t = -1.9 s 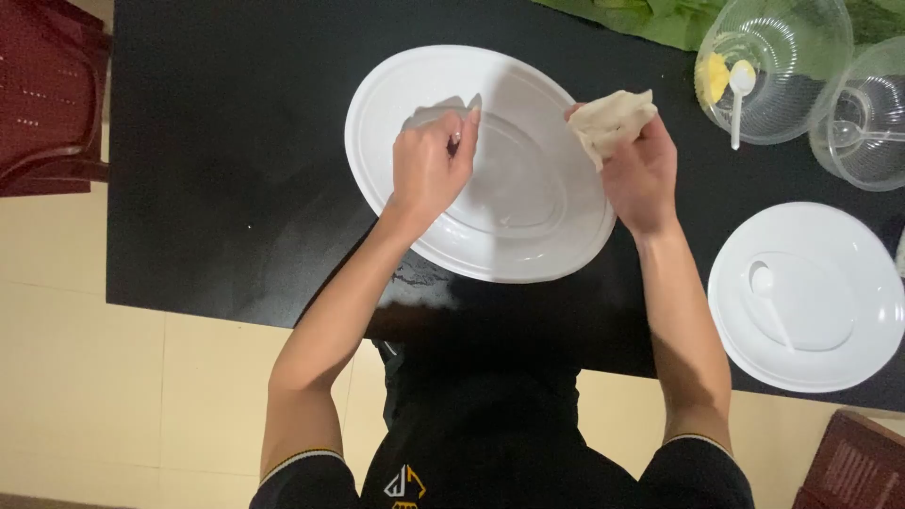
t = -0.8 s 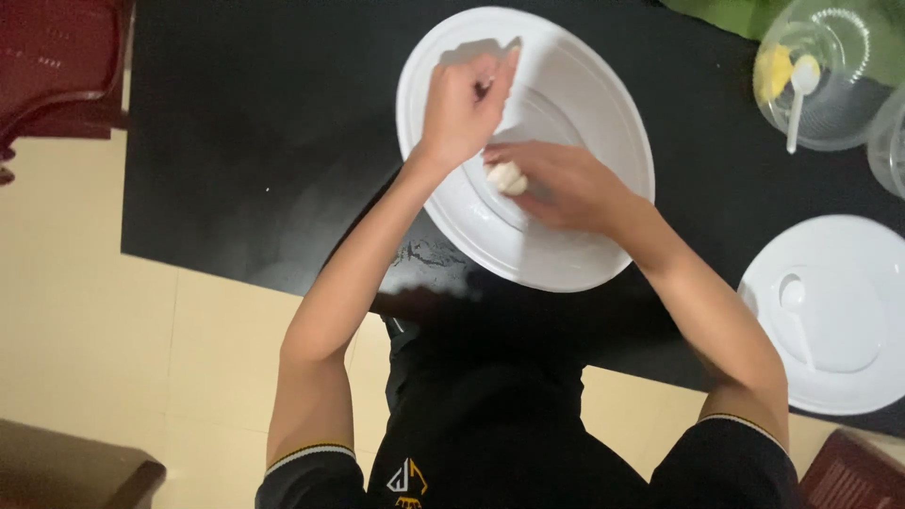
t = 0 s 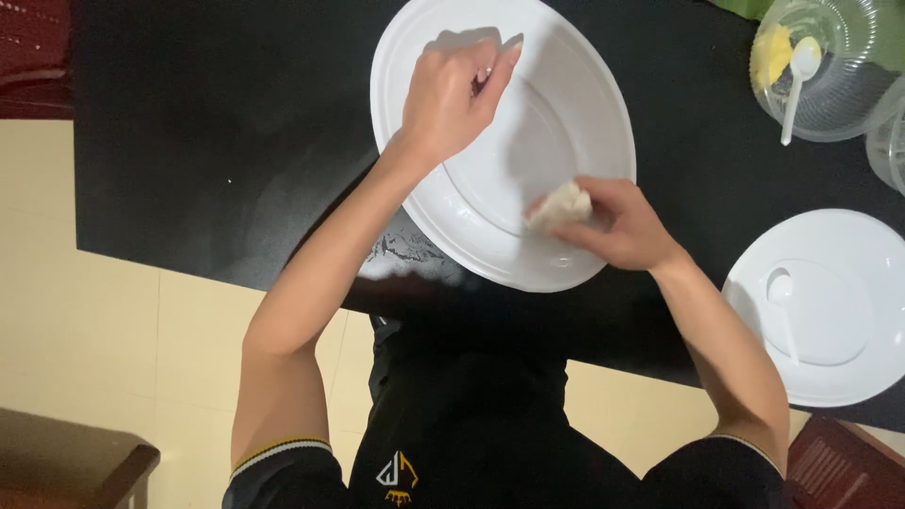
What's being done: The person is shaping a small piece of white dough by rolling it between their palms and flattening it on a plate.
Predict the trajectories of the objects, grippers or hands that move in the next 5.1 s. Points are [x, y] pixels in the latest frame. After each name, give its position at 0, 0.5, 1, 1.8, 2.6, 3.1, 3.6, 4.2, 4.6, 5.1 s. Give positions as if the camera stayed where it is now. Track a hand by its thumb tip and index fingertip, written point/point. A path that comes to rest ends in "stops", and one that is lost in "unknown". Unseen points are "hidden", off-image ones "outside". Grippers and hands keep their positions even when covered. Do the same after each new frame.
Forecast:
white dough piece: [561, 206] [485, 239] [577, 232] [536, 278] [582, 234] [530, 235] [609, 172] [542, 157] [548, 169] [537, 171]
large white oval plate: [503, 139] [505, 141] [506, 139] [504, 155] [510, 148] [505, 152] [512, 192] stops
left hand: [513, 49]/[466, 89] [510, 48]/[467, 90] [515, 47]/[472, 90] [526, 55]/[478, 95] [528, 57]/[487, 93] [518, 44]/[477, 89] [494, 24]/[475, 102] [526, 30]/[612, 31] [520, 45]/[574, 89] [499, 51]/[660, 74]
right hand: [553, 233]/[540, 213] [497, 254]/[475, 222] [577, 250]/[581, 245] [538, 289]/[522, 267] [566, 250]/[572, 243] [516, 247]/[534, 256] [721, 148]/[607, 141] [543, 299]/[540, 124] [622, 351]/[555, 170] [902, 261]/[783, 117]

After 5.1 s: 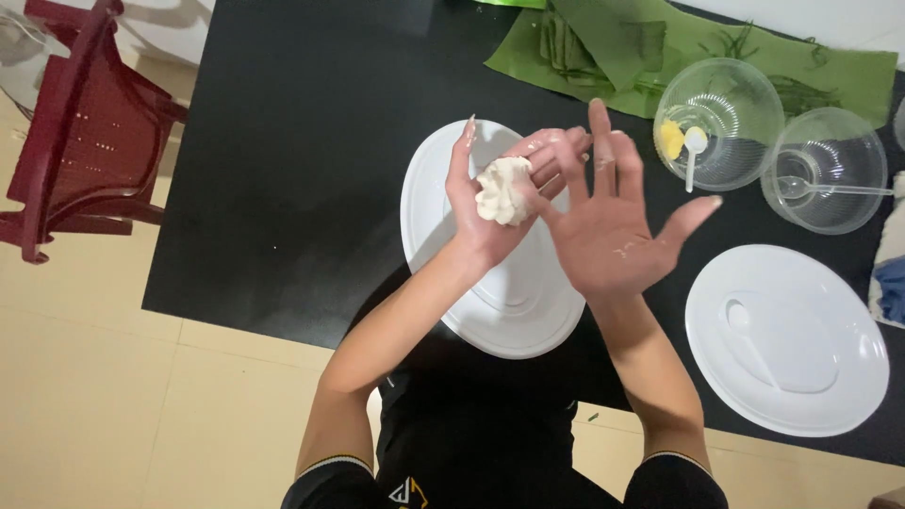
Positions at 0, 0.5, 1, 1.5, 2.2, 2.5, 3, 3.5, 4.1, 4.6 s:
white dough piece: [503, 191] [535, 188] [507, 163] [566, 184] [615, 249] [515, 186] [567, 185] [524, 174] [571, 209] [589, 218]
left hand: [472, 122]/[565, 128] [530, 119]/[567, 133] [450, 95]/[550, 79] [540, 103]/[547, 162] [645, 252]/[675, 151] [462, 122]/[552, 93] [534, 103]/[606, 111] [486, 93]/[594, 113] [617, 164]/[632, 152] [612, 153]/[624, 151]
right hand: [712, 203]/[619, 131] [648, 293]/[622, 149] [719, 213]/[668, 112] [643, 255]/[617, 130] [797, 186]/[714, 78] [785, 180]/[697, 84] [733, 268]/[660, 126] [794, 189]/[709, 84] [788, 227]/[708, 100] [783, 225]/[699, 107]

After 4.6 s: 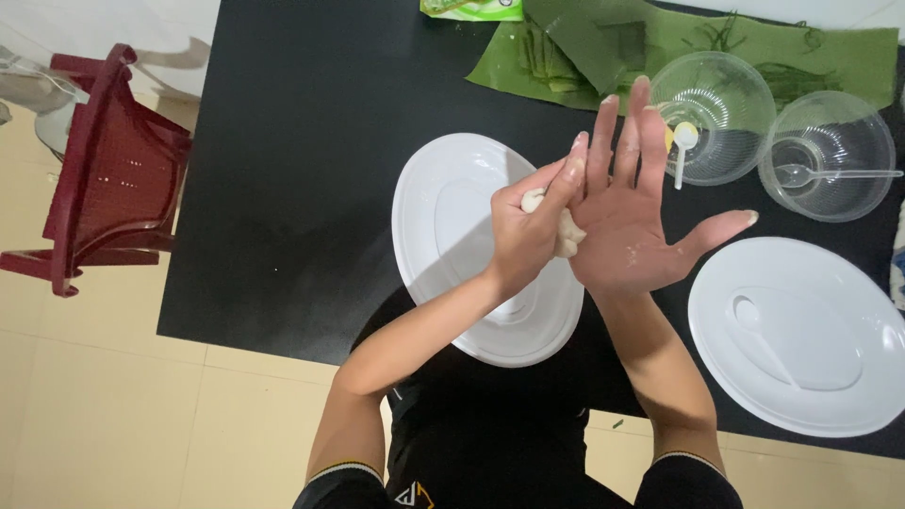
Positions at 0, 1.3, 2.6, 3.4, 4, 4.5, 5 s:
white dough piece: [559, 225] [571, 223] [533, 171] [591, 236] [613, 211] [625, 164] [540, 154]
left hand: [573, 160]/[588, 156] [583, 182]/[612, 192] [446, 135]/[541, 133] [452, 134]/[569, 113] [544, 301]/[593, 188] [500, 115]/[575, 140] [527, 93]/[566, 113]
right hand: [748, 220]/[654, 108] [658, 163]/[653, 129] [674, 216]/[611, 140] [655, 193]/[584, 235] [678, 184]/[602, 209] [749, 130]/[666, 162] [694, 129]/[650, 48]

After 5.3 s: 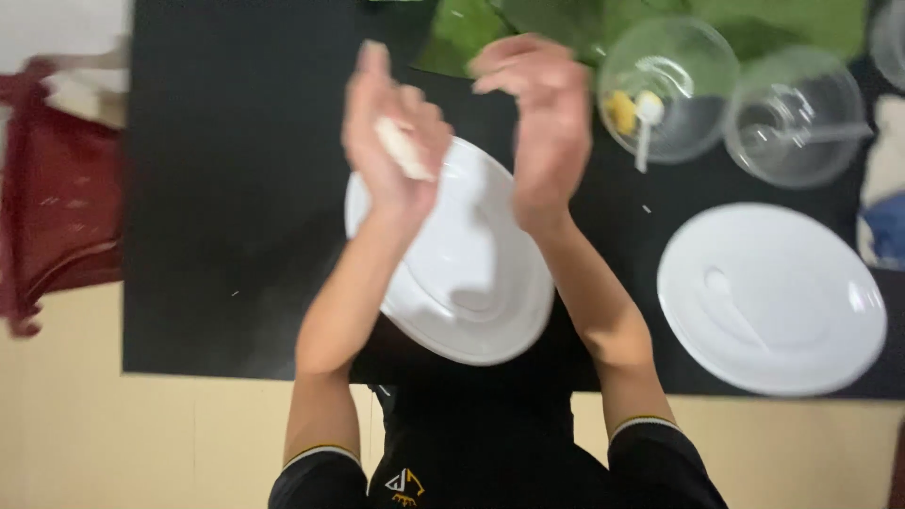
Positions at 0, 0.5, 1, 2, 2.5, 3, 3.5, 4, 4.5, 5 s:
white dough piece: [404, 148] [468, 92] [473, 114] [477, 134] [471, 164] [490, 158] [460, 131] [533, 185] [484, 177] [490, 188]
tiny white dough crumb: [646, 209] [646, 209] [640, 218] [534, 258] hidden hidden hidden hidden hidden hidden
left hand: [382, 65]/[384, 96] [446, 69]/[461, 53] [453, 81]/[471, 69] [448, 86]/[494, 99] [421, 103]/[502, 133] [455, 165]/[533, 145] [414, 77]/[472, 80] [349, 105]/[508, 46] [338, 93]/[466, 3] [397, 229]/[498, 53]
right hand: [534, 97]/[489, 87] [668, 213]/[666, 209] [661, 213]/[658, 220] [564, 249]/[571, 256] [550, 204]/[499, 200] [540, 173]/[490, 140] [597, 239]/[534, 192] [633, 222]/[512, 198] [593, 166]/[522, 28] [601, 191]/[576, 48]

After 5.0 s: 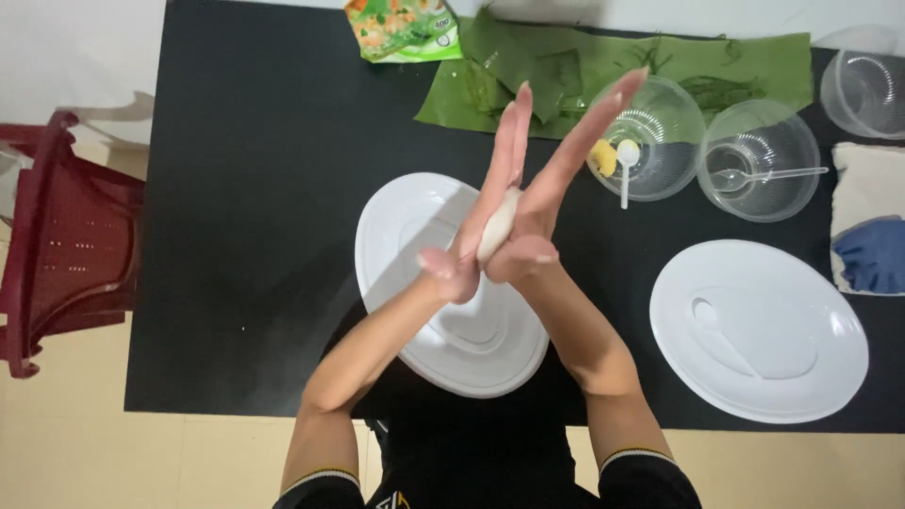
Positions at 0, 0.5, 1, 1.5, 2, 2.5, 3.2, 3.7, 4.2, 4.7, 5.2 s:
white dough piece: [499, 223] [541, 227] [532, 213] [458, 160] [437, 161] [448, 165] [454, 149] [470, 148] [467, 155] [430, 204] [430, 270]
left hand: [427, 257]/[510, 113] [433, 168]/[516, 129] [556, 233]/[564, 162] [427, 141]/[466, 115] [385, 132]/[448, 99] [456, 145]/[459, 115] [399, 115]/[437, 96] [434, 122]/[460, 84] [422, 109]/[479, 122] [386, 162]/[442, 167] [419, 227]/[461, 234]
right hand: [596, 227]/[567, 106] [637, 246]/[633, 148] [611, 220]/[610, 142] [477, 196]/[512, 145] [483, 172]/[501, 164] [474, 183]/[487, 198] [490, 152]/[488, 156] [490, 147]/[476, 160] [492, 168]/[491, 159] [449, 225]/[452, 212] [412, 293]/[432, 268]

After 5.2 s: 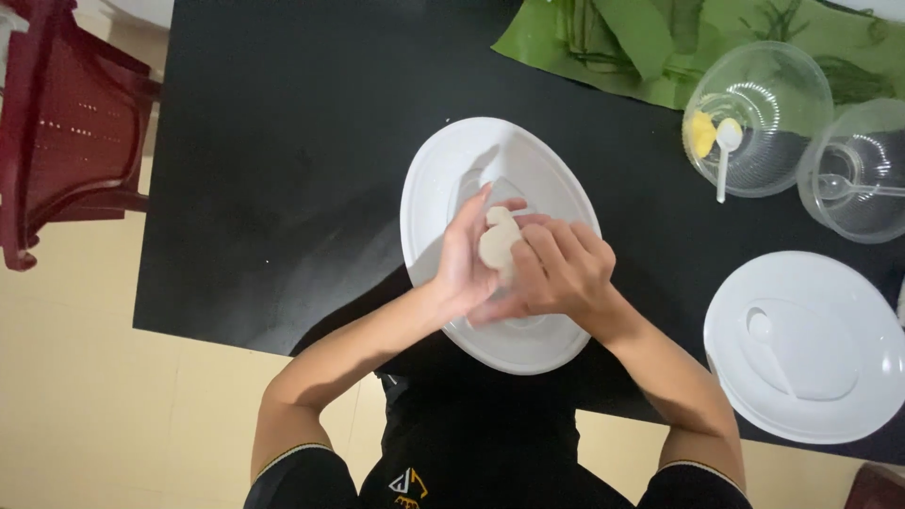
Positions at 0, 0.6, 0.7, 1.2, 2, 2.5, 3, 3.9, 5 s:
white dough piece: [499, 242] [463, 234] [462, 232] [457, 220] [458, 233] [465, 222] [488, 192] [491, 185] [474, 182]
left hand: [487, 186]/[529, 200] [452, 181]/[478, 196] [448, 178]/[478, 191] [418, 161]/[476, 163] [384, 162]/[481, 134] [389, 150]/[469, 129] [510, 222]/[493, 174] [503, 208]/[482, 170] [439, 165]/[484, 145]
right hand: [491, 274]/[512, 245] [491, 141]/[495, 145] [485, 143]/[493, 147] [471, 204]/[470, 201] [461, 234]/[475, 181] [460, 230]/[478, 187] [486, 191]/[514, 166] [502, 183]/[516, 191] [455, 207]/[474, 162]

